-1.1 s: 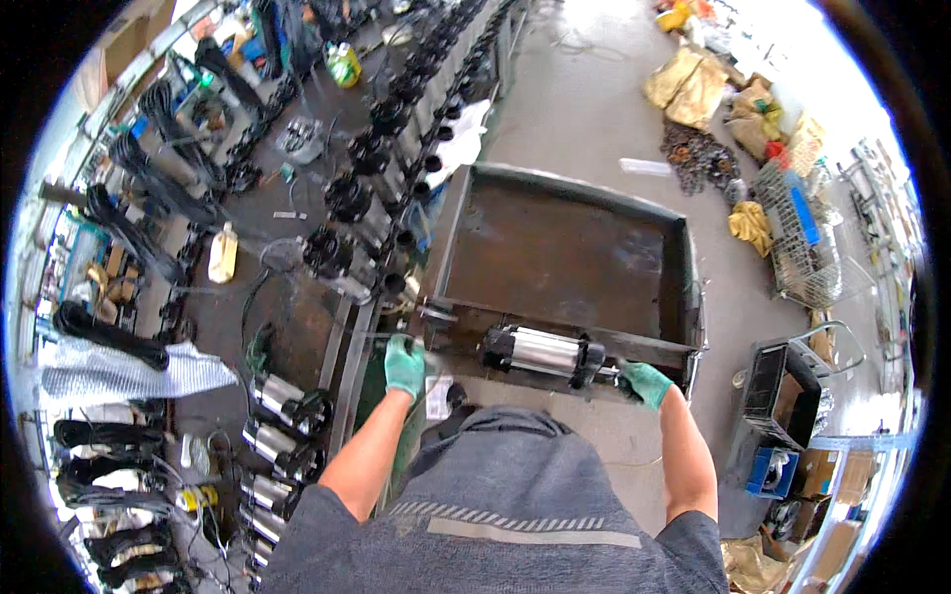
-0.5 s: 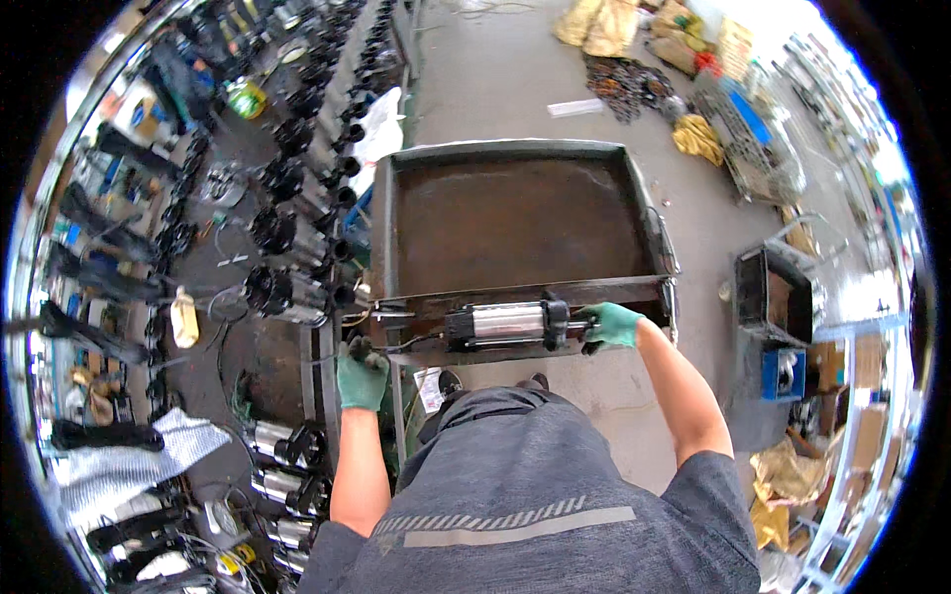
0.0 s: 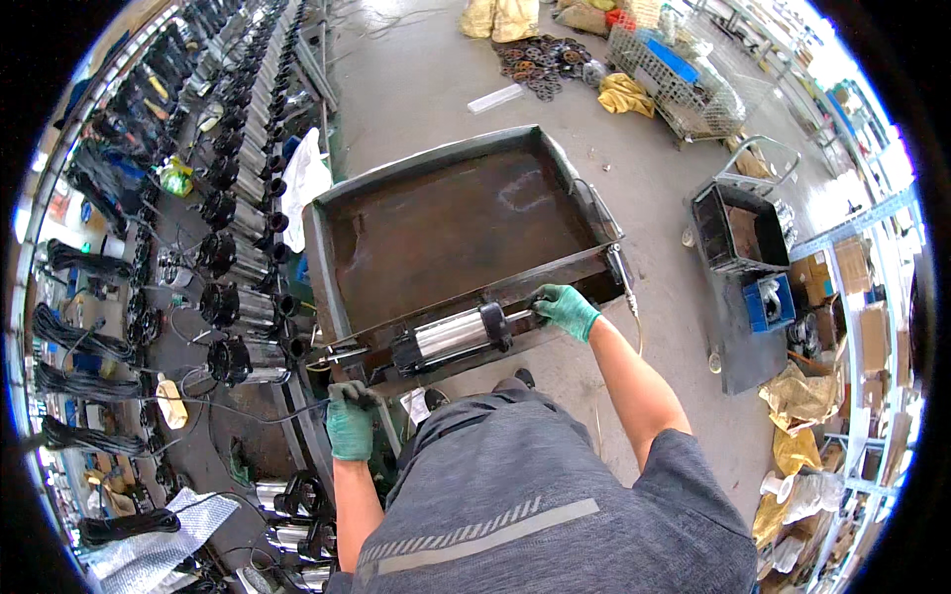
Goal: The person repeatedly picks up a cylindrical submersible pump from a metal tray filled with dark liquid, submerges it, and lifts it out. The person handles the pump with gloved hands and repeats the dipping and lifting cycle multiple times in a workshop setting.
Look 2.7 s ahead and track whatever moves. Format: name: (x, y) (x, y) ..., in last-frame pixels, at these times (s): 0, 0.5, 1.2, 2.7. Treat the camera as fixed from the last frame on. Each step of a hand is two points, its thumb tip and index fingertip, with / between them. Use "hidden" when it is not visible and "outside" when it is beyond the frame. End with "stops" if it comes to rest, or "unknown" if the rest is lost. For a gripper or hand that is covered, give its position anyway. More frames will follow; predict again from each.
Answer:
steel and black submersible pump with cable: (453, 336) (520, 309) (526, 308) (515, 309)
left hand: (331, 387)/(352, 394) (322, 358)/(358, 381) (369, 348)/(412, 363) (340, 339)/(379, 353)
right hand: (536, 304)/(531, 301) (624, 281)/(622, 279) (561, 299)/(562, 289) (554, 297)/(553, 288)

